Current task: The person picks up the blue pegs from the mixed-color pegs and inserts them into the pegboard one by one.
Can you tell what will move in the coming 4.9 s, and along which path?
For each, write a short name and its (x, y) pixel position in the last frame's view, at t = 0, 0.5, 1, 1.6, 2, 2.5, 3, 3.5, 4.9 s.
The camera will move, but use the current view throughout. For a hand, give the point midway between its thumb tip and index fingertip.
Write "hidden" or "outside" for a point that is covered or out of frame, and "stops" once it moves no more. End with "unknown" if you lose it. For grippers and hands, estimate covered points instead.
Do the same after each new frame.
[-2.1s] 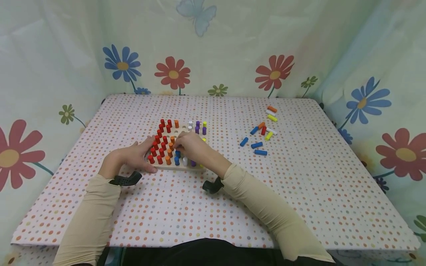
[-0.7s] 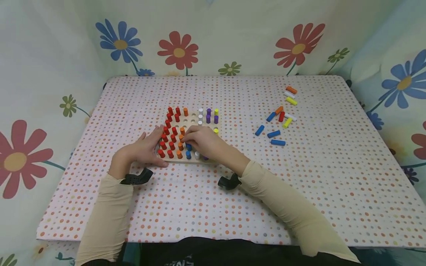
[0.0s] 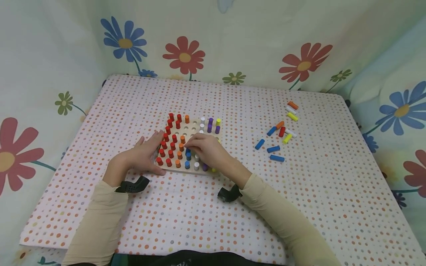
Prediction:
right hand: (196, 147) (198, 148) (199, 151) (196, 151) (209, 138) (273, 127) (281, 139) (278, 142) (276, 139)

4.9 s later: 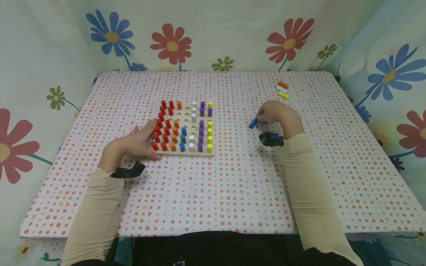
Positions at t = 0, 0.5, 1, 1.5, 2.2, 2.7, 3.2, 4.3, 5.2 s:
blue peg: (263, 122) (260, 117) (255, 114) (245, 107) (220, 102) (193, 114) (186, 122) (185, 126) (185, 126)
right hand: (268, 118) (264, 113) (261, 108) (253, 102) (231, 101) (206, 113) (195, 119) (192, 123) (192, 124)

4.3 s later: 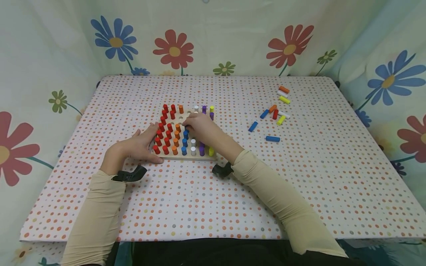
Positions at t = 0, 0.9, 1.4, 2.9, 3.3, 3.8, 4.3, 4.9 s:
right hand: (194, 127) (194, 128) (194, 128) (252, 111) (261, 120) (262, 126) (261, 128) (258, 127)

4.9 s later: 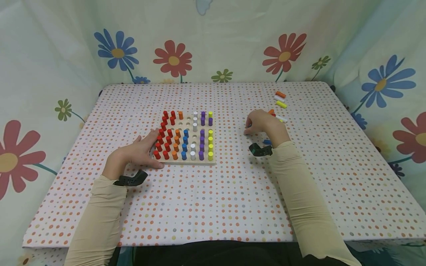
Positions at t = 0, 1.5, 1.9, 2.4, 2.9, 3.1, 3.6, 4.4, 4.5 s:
blue peg: hidden (223, 115) (205, 113) (192, 125) (188, 127) stops
right hand: (256, 131) (233, 112) (214, 115) (201, 122) (196, 127) (195, 128) (194, 128) (204, 115) (212, 109)

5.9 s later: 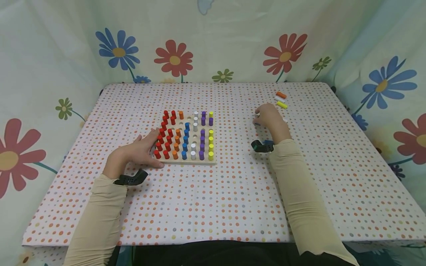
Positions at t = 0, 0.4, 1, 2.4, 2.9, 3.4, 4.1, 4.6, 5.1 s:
blue peg: hidden (254, 116) (251, 115) (245, 118) (244, 119) (244, 119) (228, 106) (200, 114) (189, 118)
right hand: (264, 117) (261, 119) (258, 116) (253, 113) (253, 116) (253, 118) (239, 107) (212, 113) (195, 117)

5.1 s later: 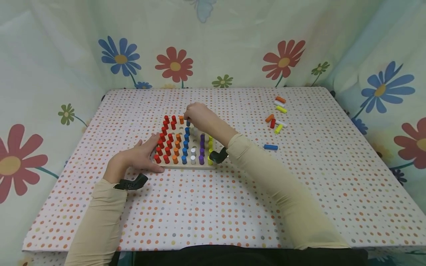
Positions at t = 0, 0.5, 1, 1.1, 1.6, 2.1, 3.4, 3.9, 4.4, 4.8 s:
blue peg: (271, 147) (271, 147) (271, 147) (271, 147) (271, 147) (271, 147) (249, 134) (234, 126) (214, 115) (198, 112)
right hand: (195, 121) (196, 124) (195, 125) (195, 125) (204, 123) (255, 135) (257, 135) (243, 123) (223, 113) (208, 110)

